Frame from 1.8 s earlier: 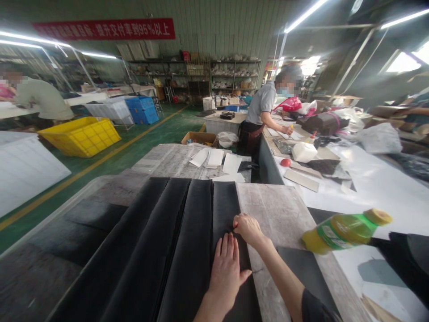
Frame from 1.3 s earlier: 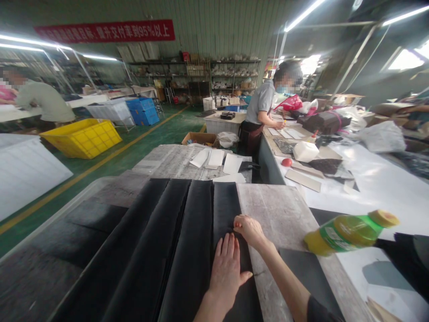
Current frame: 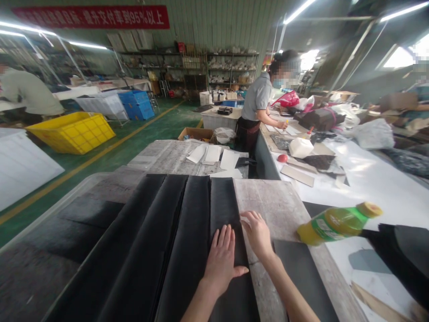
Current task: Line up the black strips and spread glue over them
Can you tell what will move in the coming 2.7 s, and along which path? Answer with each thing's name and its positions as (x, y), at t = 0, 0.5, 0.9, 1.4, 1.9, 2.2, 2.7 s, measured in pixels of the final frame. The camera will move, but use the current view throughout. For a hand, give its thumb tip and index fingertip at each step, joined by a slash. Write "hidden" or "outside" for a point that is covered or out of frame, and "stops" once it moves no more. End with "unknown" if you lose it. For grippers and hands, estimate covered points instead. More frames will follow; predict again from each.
stack of black strips: (303, 276) (303, 276) (303, 276) (303, 276) (303, 276) outside outside
left hand: (249, 269)/(234, 231) (245, 267)/(237, 235) (246, 269)/(237, 236) (245, 269)/(236, 238) (245, 300)/(247, 270) stops
right hand: (241, 223)/(237, 219) (244, 246)/(238, 237) (244, 241)/(238, 232) (245, 241)/(237, 233) (266, 252)/(260, 238) (308, 299)/(299, 280) outside/(300, 310)

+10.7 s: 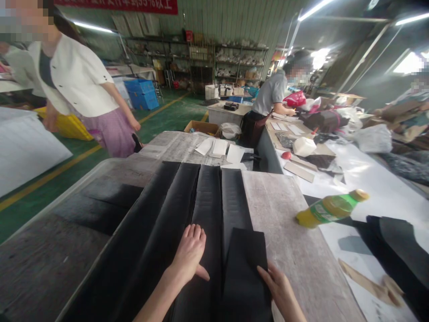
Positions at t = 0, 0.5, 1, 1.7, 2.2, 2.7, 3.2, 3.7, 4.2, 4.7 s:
stack of black strips: (246, 277) (250, 311) (247, 282) (244, 279) (246, 276) (245, 274) (246, 274) (247, 274) (248, 273) outside
left hand: (207, 284)/(203, 230) (204, 284)/(204, 230) (203, 284)/(203, 231) (203, 285)/(203, 231) (204, 284)/(203, 231) (204, 282)/(205, 232) (227, 268)/(235, 242) (230, 265)/(234, 242) (229, 263)/(234, 242) (232, 261)/(232, 241)
right hand: (257, 266)/(250, 261) (312, 299)/outside (265, 281)/(256, 278) (253, 262)/(259, 273) (255, 262)/(259, 272) (254, 261)/(258, 272) (255, 261)/(257, 271) (255, 261)/(258, 272) (255, 260)/(258, 272) outside

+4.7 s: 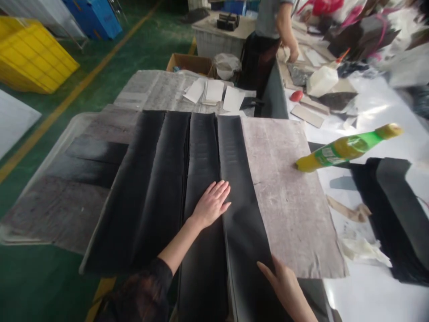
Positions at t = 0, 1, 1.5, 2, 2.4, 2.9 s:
stack of black strips: (249, 259) (248, 259) (244, 254) (241, 250) stops
right hand: (260, 261)/(264, 263) (262, 287)/(256, 280) unknown

